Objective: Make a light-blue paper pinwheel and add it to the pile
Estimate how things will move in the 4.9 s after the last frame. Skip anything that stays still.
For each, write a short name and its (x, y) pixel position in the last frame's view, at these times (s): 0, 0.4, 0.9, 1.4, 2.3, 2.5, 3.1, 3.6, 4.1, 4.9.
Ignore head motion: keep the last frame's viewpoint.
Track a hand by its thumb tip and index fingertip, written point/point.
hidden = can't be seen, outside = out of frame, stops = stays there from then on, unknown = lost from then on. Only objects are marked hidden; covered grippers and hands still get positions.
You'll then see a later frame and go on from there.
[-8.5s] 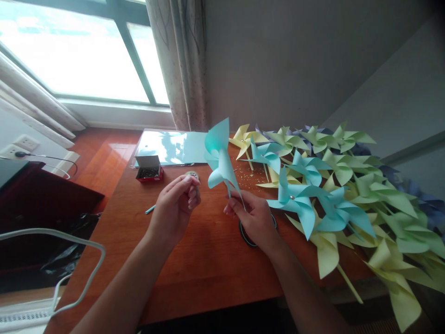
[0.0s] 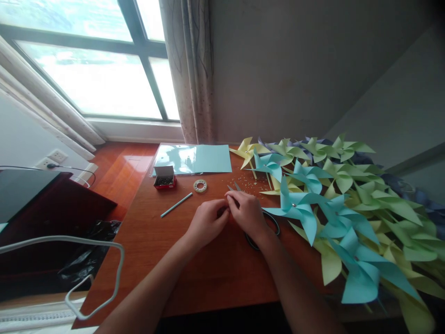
light-blue square paper sheet: (213, 159) (213, 159) (214, 158) (213, 149) (230, 187) (223, 218) (218, 227) (277, 196) (278, 202) (238, 243)
black-handled scissors: (245, 203) (245, 203) (245, 203) (245, 203) (245, 203) (245, 203) (245, 203) (245, 203) (244, 208) (191, 203)
left hand: (227, 211)/(229, 216) (224, 190)/(225, 193) (213, 174)/(216, 175) (208, 161)/(209, 161) (207, 207)/(214, 202) (200, 241)/(211, 234) (193, 259)/(202, 253) (246, 255)/(256, 247) (269, 250)/(267, 247) (182, 247)/(188, 248)
right hand: (230, 197)/(224, 198) (234, 194)/(228, 195) (239, 193)/(236, 186) (238, 198)/(239, 186) (240, 198)/(238, 193) (241, 198)/(238, 190) (245, 191)/(239, 191) (304, 198)/(316, 185) (308, 206)/(320, 195) (263, 231)/(260, 218)

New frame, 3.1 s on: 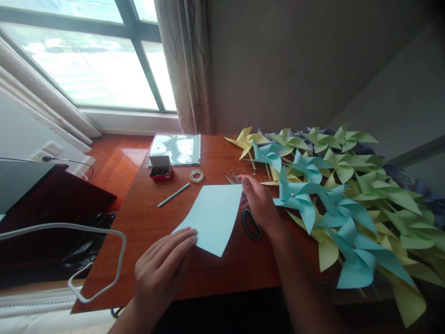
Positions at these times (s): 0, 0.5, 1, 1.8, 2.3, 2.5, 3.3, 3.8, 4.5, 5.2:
light-blue square paper sheet: (214, 217) (276, 186) (277, 192) (236, 233) (231, 236) (230, 236) (225, 194) (222, 194) (209, 211) (217, 199)
black-handled scissors: (243, 199) (243, 199) (244, 200) (188, 194) (181, 193) stops
left hand: (188, 248)/(197, 242) (243, 244)/(253, 236) (266, 239)/(264, 236) (178, 237)/(184, 237) (183, 232)/(191, 224) (198, 239)/(208, 231) (195, 234)/(205, 227) (196, 234)/(205, 227) (195, 233)/(201, 233) (195, 234)/(203, 230)
right hand: (242, 180)/(236, 181) (303, 186)/(316, 174) (306, 195)/(320, 184) (260, 220)/(258, 208) (257, 219)/(251, 210) (249, 232)/(246, 218) (225, 218)/(223, 199) (228, 217)/(225, 204) (232, 230)/(225, 217) (241, 219)/(231, 207)

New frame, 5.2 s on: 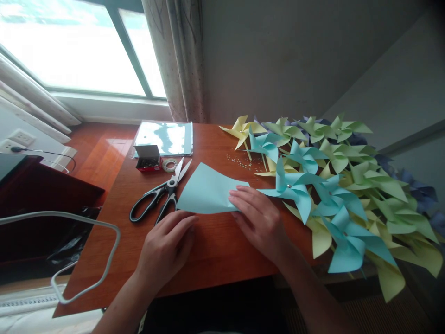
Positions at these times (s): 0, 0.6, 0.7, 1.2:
light-blue square paper sheet: (211, 192) (223, 219) (224, 220) (229, 244)
left hand: (188, 228)/(197, 224) (184, 229)/(196, 223) (191, 233)/(203, 224) (206, 244)/(218, 235)
right hand: (236, 212)/(226, 201) (232, 261)/(226, 237) (231, 275)/(226, 243) (238, 296)/(229, 277)

